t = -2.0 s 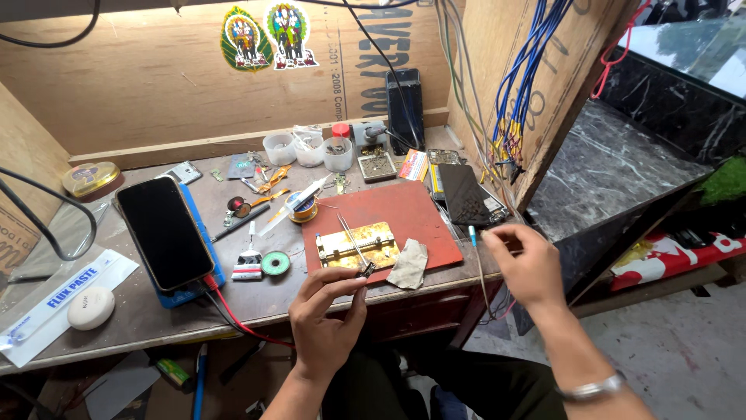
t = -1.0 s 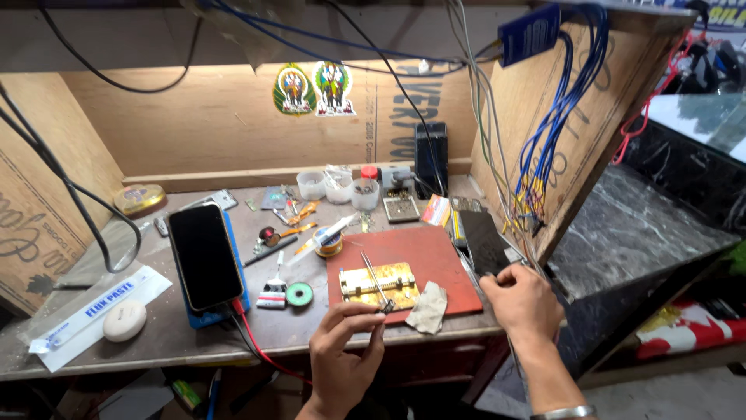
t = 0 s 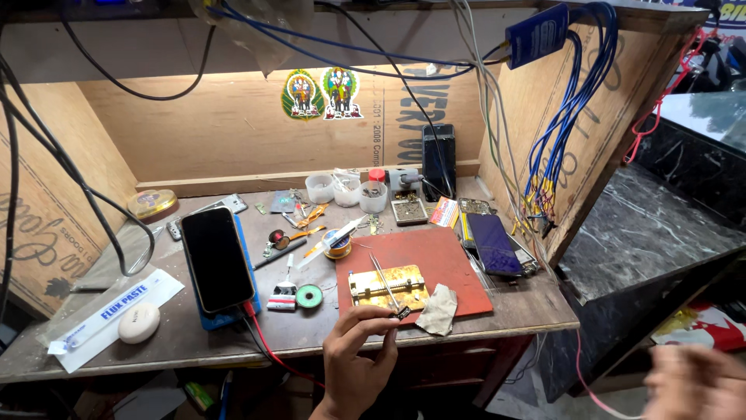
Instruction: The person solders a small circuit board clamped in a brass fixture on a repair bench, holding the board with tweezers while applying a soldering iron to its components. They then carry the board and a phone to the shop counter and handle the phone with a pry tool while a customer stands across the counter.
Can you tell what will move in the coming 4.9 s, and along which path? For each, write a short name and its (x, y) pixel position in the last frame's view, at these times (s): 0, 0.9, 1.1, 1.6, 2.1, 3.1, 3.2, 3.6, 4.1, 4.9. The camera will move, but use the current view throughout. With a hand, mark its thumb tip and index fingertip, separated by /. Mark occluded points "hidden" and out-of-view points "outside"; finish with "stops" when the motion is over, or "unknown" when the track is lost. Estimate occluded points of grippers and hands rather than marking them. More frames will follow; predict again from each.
small circuit board: (402, 313) (415, 319) (415, 322) (415, 324) (417, 325) (411, 316) (409, 315) (410, 321) (414, 328) (415, 329)
charging cable with teal plug: (624, 414) (443, 330) (430, 337) (427, 334) (427, 335) (423, 326) (422, 325) (421, 331) (424, 336) (428, 332)
left hand: (393, 332)/(393, 321) (403, 339)/(405, 326) (403, 341)/(405, 327) (403, 344)/(406, 330) (404, 345)/(407, 334) (401, 335)/(406, 311) (402, 330)/(405, 312) (402, 328)/(406, 316) (405, 334)/(411, 323) (403, 331)/(405, 309)
right hand: (646, 347)/(663, 346) (448, 347)/(442, 326) (438, 354)/(432, 332) (436, 349)/(428, 328) (434, 350)/(428, 329) (427, 340)/(423, 321) (427, 340)/(423, 321) (427, 344)/(423, 322) (430, 350)/(426, 327) (435, 347)/(432, 327)

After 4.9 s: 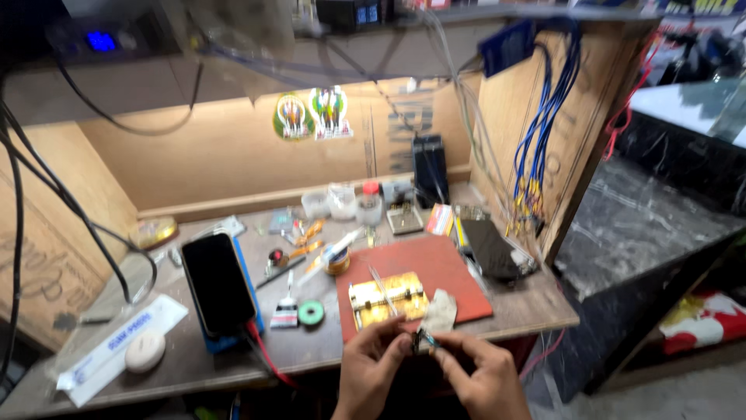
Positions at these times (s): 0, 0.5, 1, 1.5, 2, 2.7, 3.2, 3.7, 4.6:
small circuit board: (417, 339) (423, 338) (422, 347) (423, 348) (418, 334) (415, 338) (412, 341) (402, 343) hidden
charging cable with teal plug: (431, 342) (436, 347) (433, 354) (434, 353) (433, 340) (429, 348) (432, 356) outside (534, 327)
left hand: (406, 343)/(407, 321) (414, 354)/(413, 334) (415, 358)/(423, 338) (414, 358)/(420, 340) (415, 349)/(409, 324) (414, 353)/(410, 333) (406, 355)/(402, 332) (399, 353)/(397, 337) (450, 265)/(446, 259)
right hand: (439, 356)/(435, 336) (439, 363)/(436, 337) (441, 367)/(434, 344) (443, 366)/(438, 345) (439, 356)/(438, 328) (437, 363)/(430, 338) (439, 372)/(433, 339) outside/(496, 417) outside

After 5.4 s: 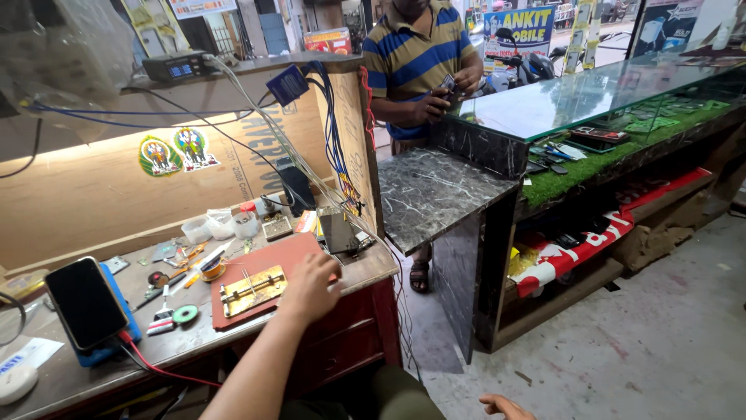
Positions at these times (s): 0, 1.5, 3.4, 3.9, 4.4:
left hand: (346, 278)/(346, 266) (368, 345)/(370, 297) unknown
right hand: (463, 397)/(457, 373) (416, 274)/(414, 241) (431, 326)/(428, 319) unknown

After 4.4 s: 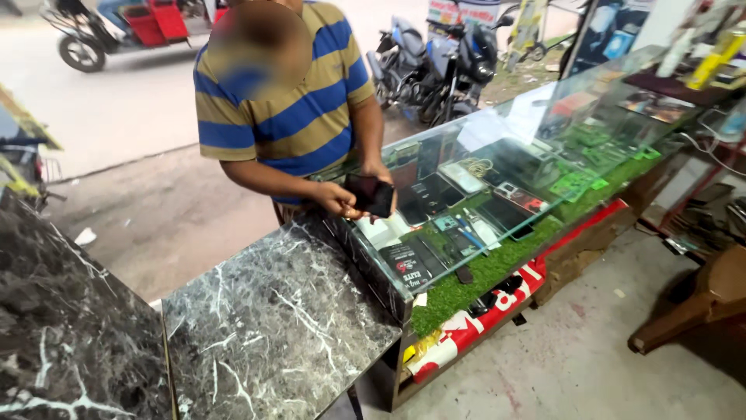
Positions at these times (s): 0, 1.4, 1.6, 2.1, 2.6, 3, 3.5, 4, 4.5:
black smartphone with loose screen: (368, 195) (368, 195) (303, 275) (314, 276) (352, 274) (376, 285) (371, 286) stops
right hand: (424, 402)/(425, 406) (359, 303)/(357, 296) (360, 303)/(359, 295) (384, 294)/(377, 280) (362, 257)/(354, 241) (394, 289)/(380, 265) (388, 299)/(378, 259) (386, 300)/(375, 260) (384, 321)/(373, 256)

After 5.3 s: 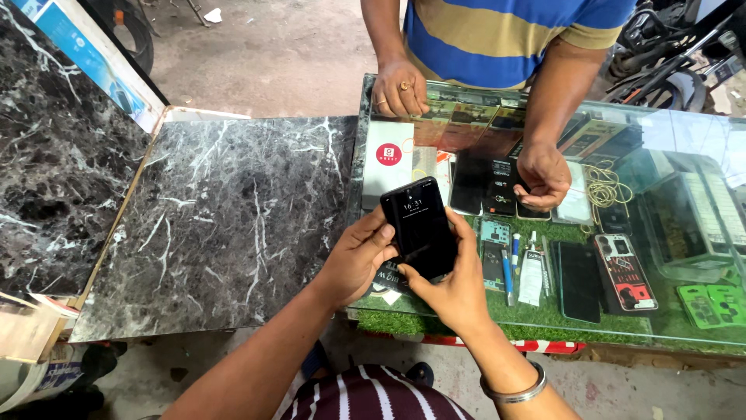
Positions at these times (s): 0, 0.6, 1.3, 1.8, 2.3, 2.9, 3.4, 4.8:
black smartphone with loose screen: (420, 229) (419, 228) (411, 229) (410, 216) (422, 228) (420, 231) (421, 231) (393, 221)
left hand: (390, 229)/(405, 202) (389, 229)/(405, 200) (401, 245)/(404, 197) (403, 253)/(400, 186) (409, 272)/(413, 209) (406, 271)/(412, 208) (407, 272)/(411, 210) (401, 256)/(389, 192)
right hand: (403, 268)/(449, 208) (401, 269)/(448, 206) (405, 283)/(428, 202) (403, 273)/(425, 209) (438, 232)/(428, 195) (435, 224)/(422, 199) (433, 226)/(421, 200) (398, 280)/(413, 206)

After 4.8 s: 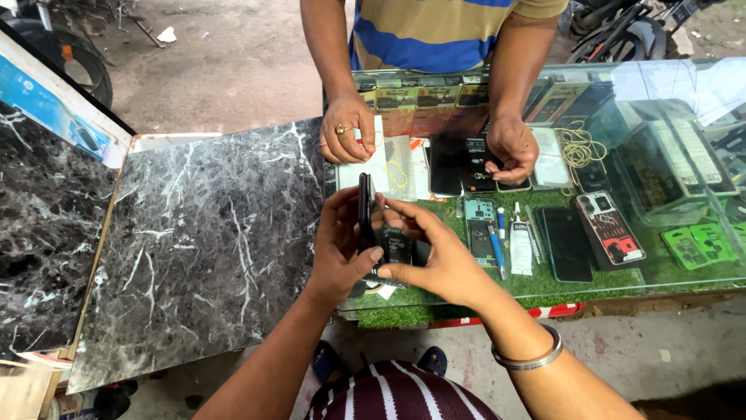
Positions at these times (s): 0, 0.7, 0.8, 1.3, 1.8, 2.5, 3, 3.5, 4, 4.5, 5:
black smartphone with loose screen: (368, 217) (383, 219) (385, 217) (401, 218) (405, 223) (399, 221) (409, 213) (410, 212) (387, 210) (383, 222) (380, 226)
left hand: (382, 251)/(360, 189) (390, 251)/(373, 194) (391, 250)/(373, 194) (402, 252)/(382, 192) (406, 260)/(388, 198) (403, 254)/(383, 196) (410, 247)/(388, 187) (412, 247)/(389, 186) (377, 225)/(374, 183) (348, 205)/(396, 204) (344, 208)/(393, 209)
right hand: (382, 275)/(386, 199) (400, 264)/(400, 204) (404, 262)/(403, 204) (417, 260)/(411, 202) (421, 258)/(419, 200) (421, 250)/(414, 197) (430, 246)/(419, 195) (430, 249)/(419, 193) (397, 245)/(401, 195) (406, 209)/(405, 209) (404, 211)/(405, 214)

